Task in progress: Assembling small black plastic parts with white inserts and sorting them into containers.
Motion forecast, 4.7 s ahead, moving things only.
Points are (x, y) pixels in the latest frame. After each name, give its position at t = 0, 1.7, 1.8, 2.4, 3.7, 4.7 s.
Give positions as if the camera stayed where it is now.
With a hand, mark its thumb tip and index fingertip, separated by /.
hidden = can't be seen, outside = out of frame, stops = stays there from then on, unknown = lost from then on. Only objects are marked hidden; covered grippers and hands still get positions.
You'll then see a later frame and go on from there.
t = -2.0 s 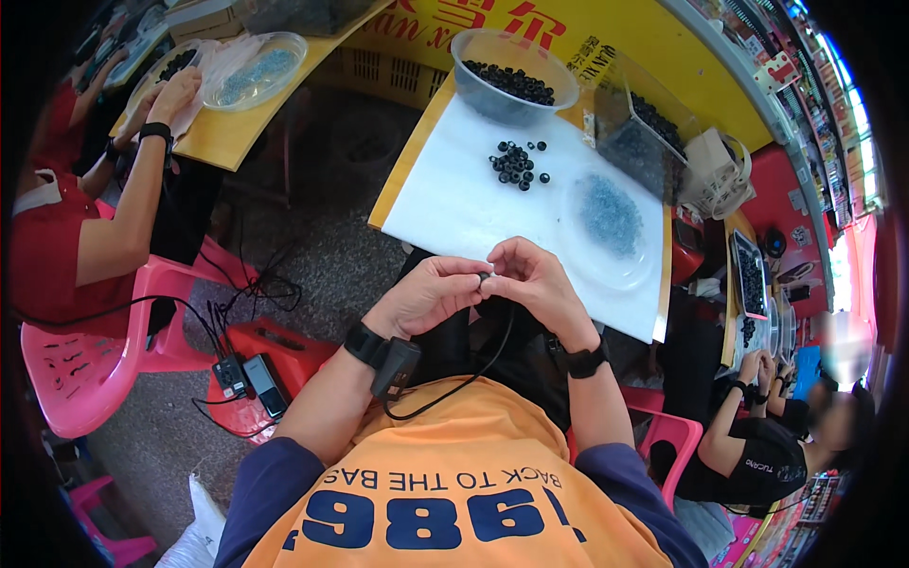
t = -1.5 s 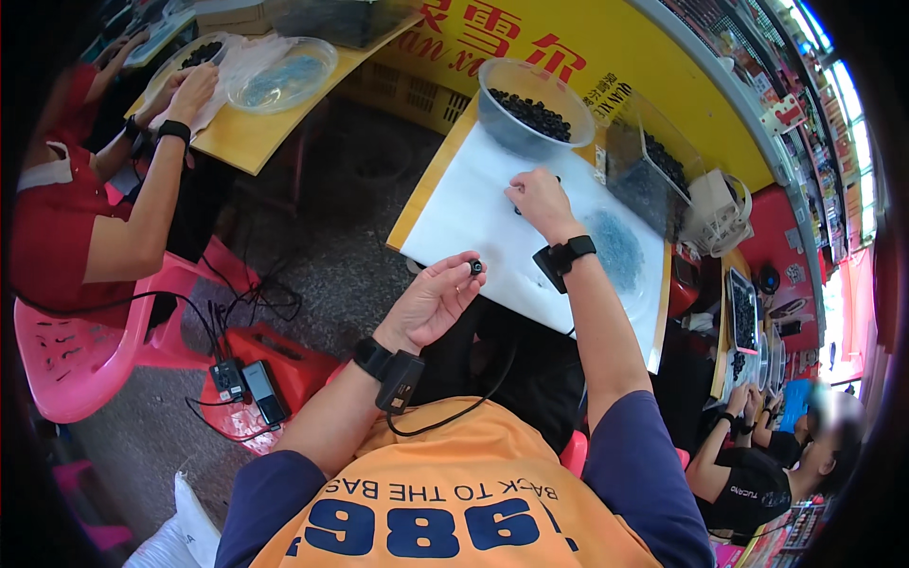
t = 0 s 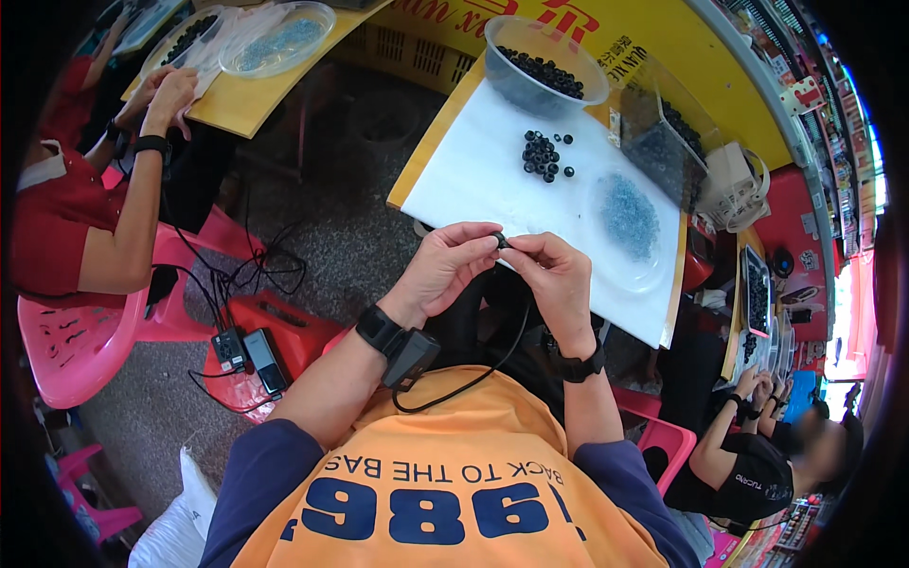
left hand: (486, 240)/(496, 227) (504, 239)/(502, 229) (504, 240)/(502, 229) (495, 257)/(492, 247) (496, 261)/(499, 252) (499, 242)/(500, 229)
right hand: (507, 254)/(510, 244) (510, 245)/(512, 229) (511, 246)/(512, 230) (459, 203)/(440, 170) (477, 206)/(446, 200) (512, 245)/(511, 233)

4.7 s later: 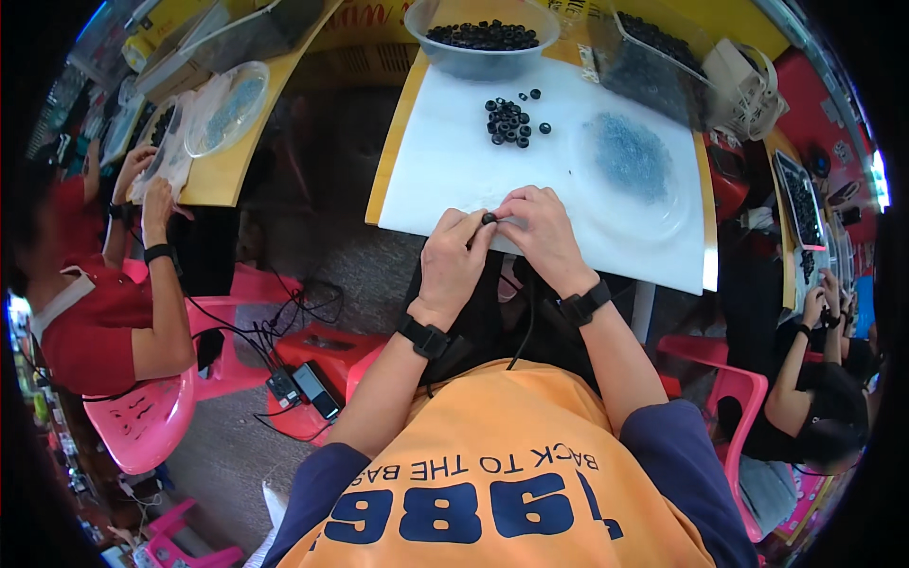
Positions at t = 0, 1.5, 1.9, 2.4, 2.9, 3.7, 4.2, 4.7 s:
small black plastic ring: (489, 219) (460, 233) (477, 253) (477, 244) (478, 250) (481, 263) (495, 237) (507, 216)
small black plastic cap: (490, 217) (463, 234) (480, 252) (477, 244) (479, 250) (484, 262) (496, 237) (507, 216)
left hand: (488, 227)/(485, 213) (454, 234)/(459, 252) (465, 249)/(467, 267) (461, 237)/(473, 256) (467, 244)/(472, 237) (468, 253)/(478, 259) (494, 223)/(497, 219) (504, 224)/(499, 212)
right hand: (505, 226)/(500, 213) (476, 250)/(478, 232) (478, 270)/(472, 241) (480, 264)/(476, 233) (479, 269)/(476, 238) (481, 277)/(476, 251) (501, 235)/(498, 214) (510, 188)/(509, 181)

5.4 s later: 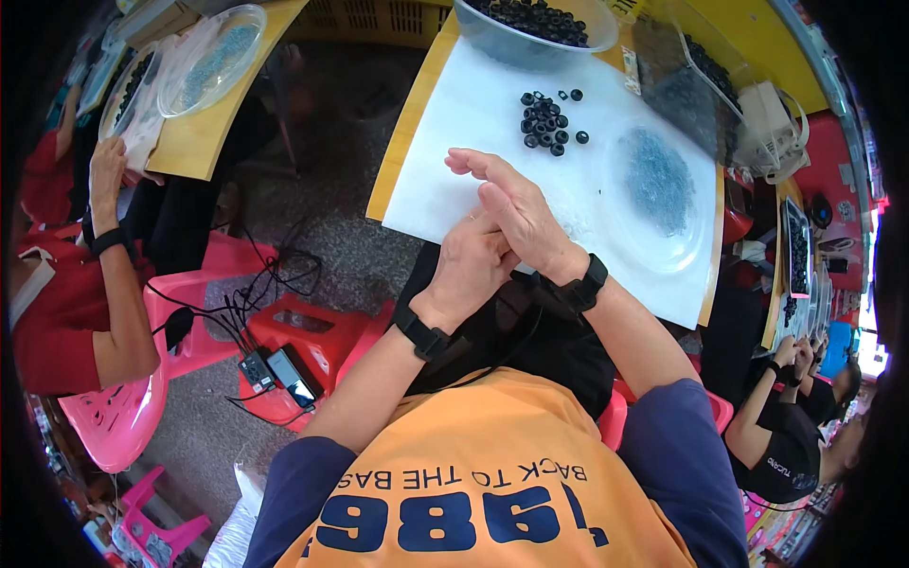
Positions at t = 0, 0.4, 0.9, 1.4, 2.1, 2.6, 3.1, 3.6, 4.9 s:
small black plastic ring: hidden hidden (524, 228) (534, 289) (780, 81) hidden hidden hidden hidden
small black plastic cap: hidden hidden (525, 227) (534, 289) (780, 81) hidden hidden hidden hidden
small black plastic ring: (582, 136) (582, 136) (582, 136) (582, 136) (582, 136) (586, 136) (544, 194) (489, 266) (494, 270)
left hand: (512, 247)/(516, 235) (513, 252)/(515, 239) (518, 242)/(522, 225) (493, 251)/(518, 276) (452, 238)/(486, 263) (485, 268)/(498, 255) (481, 264)/(488, 251) stops
right hand: (481, 186)/(456, 157) (475, 198)/(451, 184) (567, 178)/(544, 160) (533, 302)/(536, 272) (759, 78)/(763, 72) (581, 144)/(582, 131) (499, 284)/(497, 265) (651, 217)/(652, 208) (657, 227)/(657, 215)

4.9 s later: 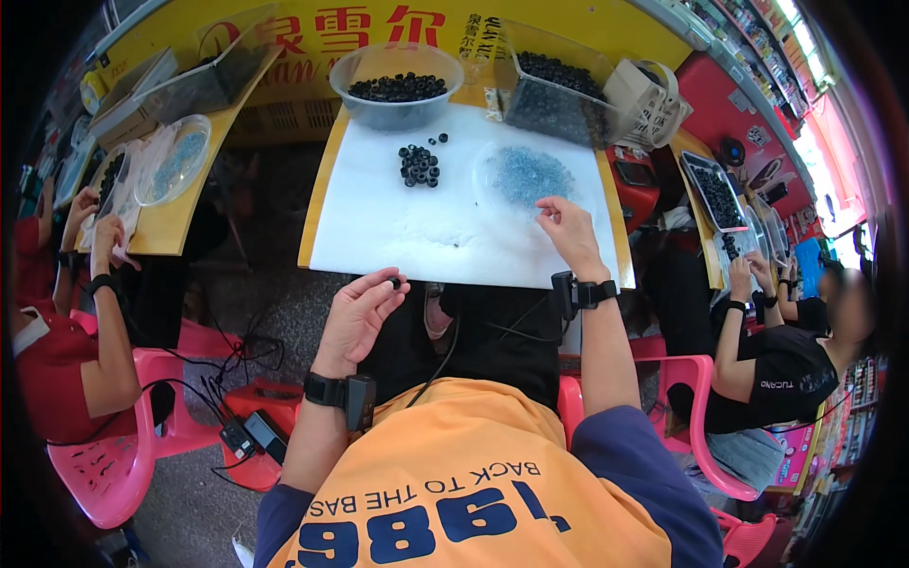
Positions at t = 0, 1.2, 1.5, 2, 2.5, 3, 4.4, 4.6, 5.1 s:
small black plastic ring: (396, 283) (400, 290) (389, 281) (381, 273) (376, 270) (377, 272) (378, 283) (384, 283) (416, 270)
small black plastic cap: (432, 141) (432, 141) (432, 141) (432, 141) (437, 143) (414, 250) (393, 282) (396, 284) (420, 277)
left hand: (386, 286)/(394, 270) (402, 293)/(411, 276) (394, 286)/(403, 269) (382, 276)/(389, 261) (378, 278)/(387, 261) (378, 276)/(388, 259) (379, 286)/(385, 266) (381, 287)/(383, 264) (407, 275)/(412, 260)
right hand: (542, 218)/(540, 209) (418, 290)/(411, 268) (413, 286)/(410, 270) (457, 138)/(455, 133) (439, 140)/(442, 135) (421, 249)/(413, 235) (398, 292)/(399, 280) (400, 297)/(391, 275) (422, 290)/(410, 269)

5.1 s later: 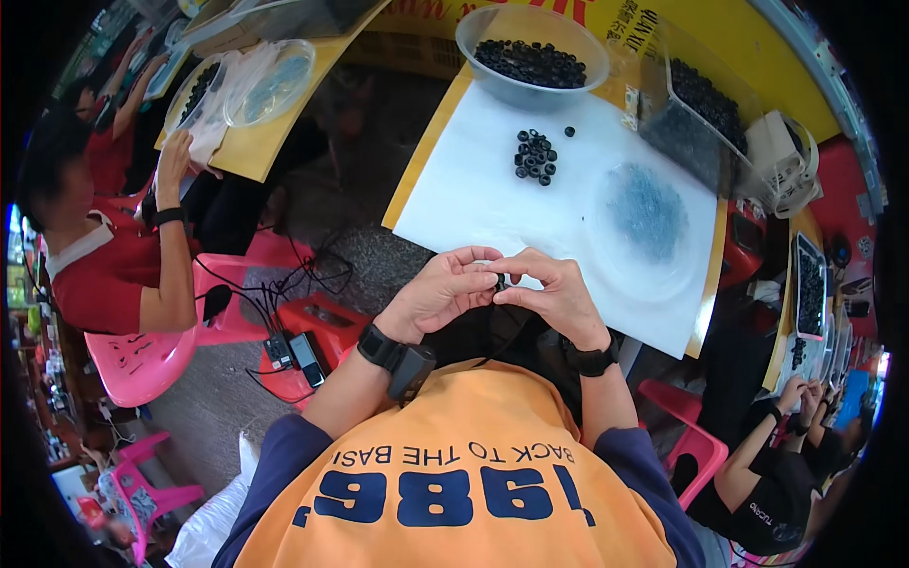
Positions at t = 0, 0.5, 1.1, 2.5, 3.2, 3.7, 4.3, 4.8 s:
small black plastic ring: (500, 280) (509, 268) (516, 248) hidden (523, 275) hidden hidden hidden
small black plastic cap: (503, 280) (512, 267) (515, 243) hidden (526, 275) hidden hidden hidden
left hand: (490, 276)/(501, 257) (503, 260)/(509, 239) (515, 255)/(515, 212) (509, 261)/(496, 196) (518, 270)/(502, 220) (512, 240)/(520, 230) (483, 229)/(491, 221) (537, 288)/(540, 259)
right hand: (499, 298)/(495, 272) (508, 281)/(506, 253) (527, 246)/(529, 234) (501, 184)/(489, 164) (518, 289)/(519, 265) (683, 99)/(670, 95) (567, 150)/(565, 150) (565, 259)/(570, 253)

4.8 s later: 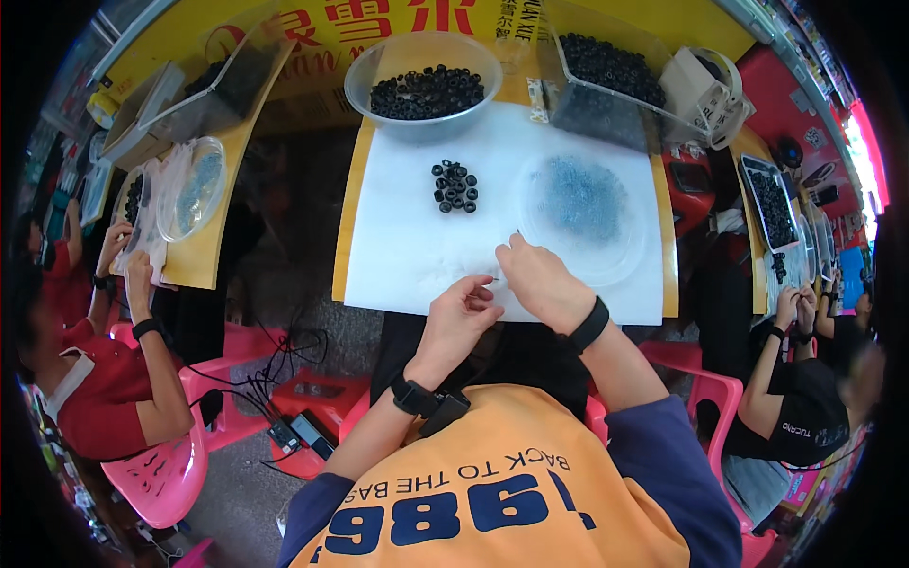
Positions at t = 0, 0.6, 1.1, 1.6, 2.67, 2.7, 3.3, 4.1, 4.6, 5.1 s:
small black plastic ring: hidden (497, 292) (483, 292) (478, 288) (452, 282) (450, 281) (406, 300) (399, 311) (403, 320) (416, 313)
left hand: (495, 311)/(489, 282) (487, 291)/(494, 279) (474, 295)/(481, 283) (469, 292)/(477, 280) (444, 286)/(453, 268) (443, 286)/(452, 267) (397, 302)/(415, 296) (394, 316)/(403, 307) (396, 327)/(407, 314) (410, 320)/(418, 307)
right hand: (513, 275)/(515, 268) (505, 300)/(493, 280) (592, 254)/(590, 244) (567, 239)/(565, 233) (462, 293)/(453, 272) (461, 295)/(450, 273) (484, 167)/(480, 161) (452, 160)/(455, 159) (450, 164)/(453, 159) (457, 261)/(446, 241)

